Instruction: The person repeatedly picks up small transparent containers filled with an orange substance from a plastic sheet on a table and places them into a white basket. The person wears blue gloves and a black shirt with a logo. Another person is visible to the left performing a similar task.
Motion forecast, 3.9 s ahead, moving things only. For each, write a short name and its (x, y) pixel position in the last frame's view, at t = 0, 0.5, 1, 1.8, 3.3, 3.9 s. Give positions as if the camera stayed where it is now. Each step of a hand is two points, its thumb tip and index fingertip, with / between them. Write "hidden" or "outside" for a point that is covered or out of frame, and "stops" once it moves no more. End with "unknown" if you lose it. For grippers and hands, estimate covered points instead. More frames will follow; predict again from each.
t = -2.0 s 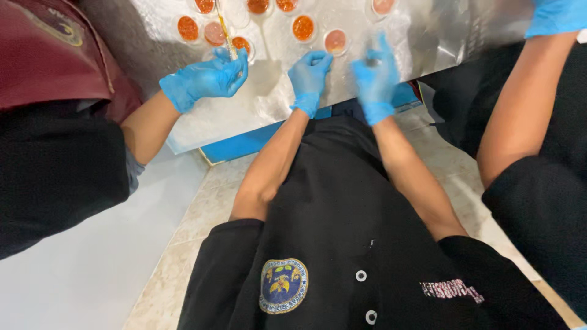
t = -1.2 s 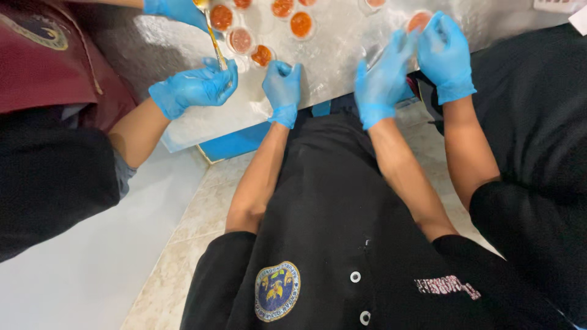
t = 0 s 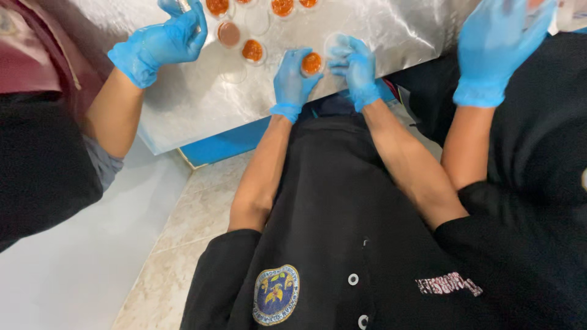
small clear cup of orange sauce: (312, 63) (316, 61) (308, 76) (311, 80) hidden hidden
small clear cup of orange sauce: (307, 3) hidden hidden hidden (337, 80) (323, 79)
clear round plastic lid: (338, 46) (317, 59) (308, 75) (311, 80) hidden hidden
left hand: (325, 68)/(312, 41) (319, 70)/(304, 43) (303, 78)/(294, 66) (316, 84)/(313, 56) (309, 65)/(311, 55) (318, 75)/(309, 58)
right hand: (345, 46)/(335, 36) (311, 56)/(320, 42) (307, 72)/(313, 68) (304, 65)/(317, 70) (326, 87)/(330, 52) (323, 60)/(322, 61)

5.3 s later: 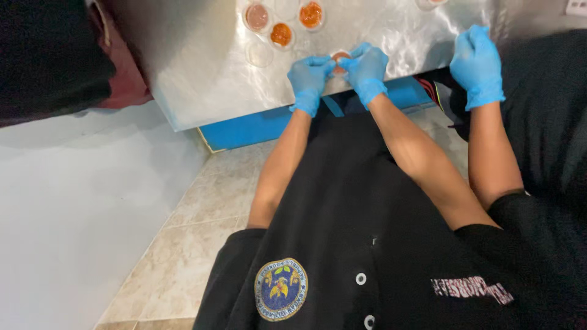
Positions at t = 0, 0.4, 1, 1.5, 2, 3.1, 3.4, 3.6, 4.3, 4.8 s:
small clear cup of orange sauce: (340, 62) (345, 60) outside hidden hidden hidden hidden hidden hidden hidden
small clear cup of orange sauce: (282, 35) (282, 35) (283, 51) (312, 74) (329, 74) (331, 60) (353, 52) (390, 35) (399, 34) (399, 34)
small clear cup of orange sauce: (312, 15) (312, 15) (312, 15) (312, 15) (312, 15) (312, 15) (312, 15) (312, 15) (322, 68) (323, 71)
clear round plastic lid: (260, 53) (260, 53) (289, 64) (312, 72) (329, 73) (331, 59) (353, 51) (390, 35) (399, 33) (399, 33)
clear round plastic lid: hidden hidden hidden hidden hidden (294, 7) (294, 7) (294, 7) (303, 54) (323, 70)
left hand: (335, 57)/(330, 54) (343, 53)/(337, 63) (263, 58)/(258, 59) (312, 71)/(301, 60) (329, 74)/(324, 53) (336, 67)/(327, 34) (361, 59)/(354, 20) (362, 46)/(345, 14) (296, 59)/(303, 46) (318, 65)/(309, 51)
right hand: (336, 52)/(347, 52) (347, 53)/(347, 41) (301, 70)/(310, 27) (318, 82)/(316, 38) (333, 58)/(335, 62) (335, 64)/(339, 53) (353, 46)/(353, 53) (386, 30)/(391, 44) (322, 78)/(313, 43) (325, 63)/(324, 47)

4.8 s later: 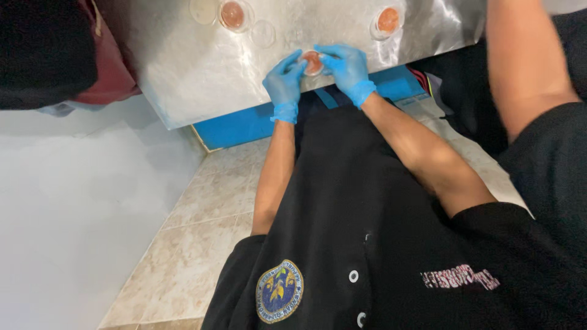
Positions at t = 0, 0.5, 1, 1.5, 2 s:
small clear cup of orange sauce: (312, 62) (314, 64) (311, 61) (312, 62) (391, 21)
clear round plastic lid: (312, 61) (313, 62) (311, 60) (312, 60) (391, 20)
left hand: (307, 57)/(297, 43) (318, 71)/(309, 43) (315, 69)/(311, 42) (307, 61)/(303, 57) (334, 21)/(318, 11)
right hand: (313, 55)/(312, 38) (311, 45)/(322, 53) (314, 59)/(316, 51) (314, 56)/(317, 53) outside

